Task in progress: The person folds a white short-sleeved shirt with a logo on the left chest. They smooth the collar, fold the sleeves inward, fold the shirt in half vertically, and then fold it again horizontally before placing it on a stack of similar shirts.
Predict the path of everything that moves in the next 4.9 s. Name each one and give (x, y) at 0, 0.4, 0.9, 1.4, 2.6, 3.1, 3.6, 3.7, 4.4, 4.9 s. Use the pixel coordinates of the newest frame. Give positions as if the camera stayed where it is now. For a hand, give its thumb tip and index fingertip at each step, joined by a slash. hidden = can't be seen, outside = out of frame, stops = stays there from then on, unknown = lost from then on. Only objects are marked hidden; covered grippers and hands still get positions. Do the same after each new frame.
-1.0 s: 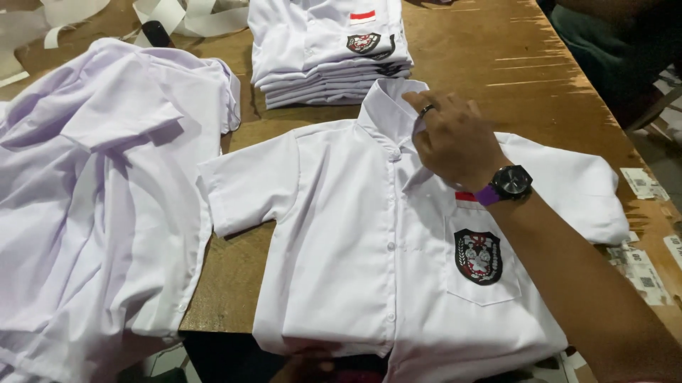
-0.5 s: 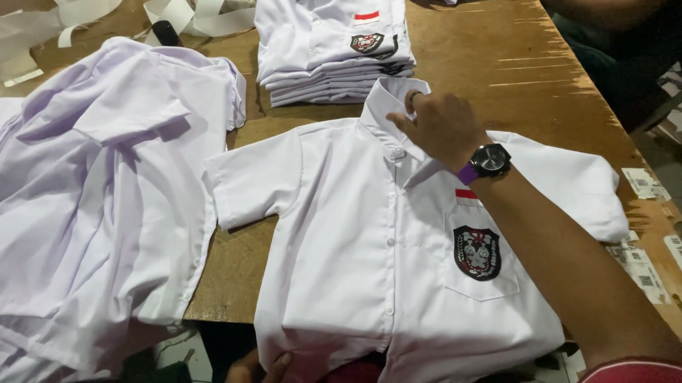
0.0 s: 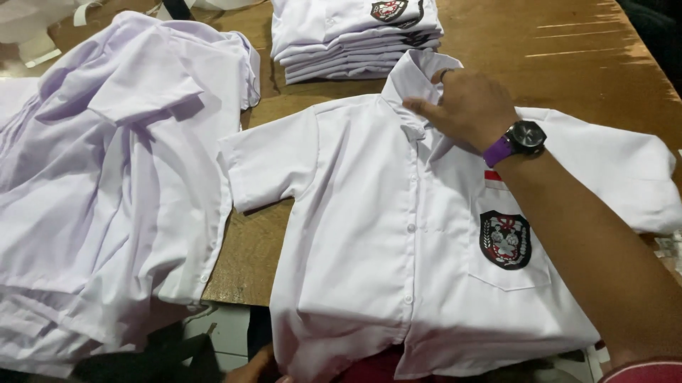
white short-sleeved shirt with chest logo: (416, 218) (418, 214) (416, 217) (419, 217) (432, 219) (434, 222) (421, 213) stops
left hand: (294, 377)/(285, 338) (218, 192)/(196, 178) (209, 153)/(206, 148) (202, 162)/(194, 146) unknown
right hand: (407, 101)/(436, 84) (414, 92)/(438, 88) (426, 85)/(447, 86) (416, 93)/(432, 84) (438, 163)/(439, 160) (443, 146)/(446, 136) (468, 103)/(451, 53) (459, 108)/(445, 79) (455, 96)/(476, 96) (488, 92)/(510, 57)

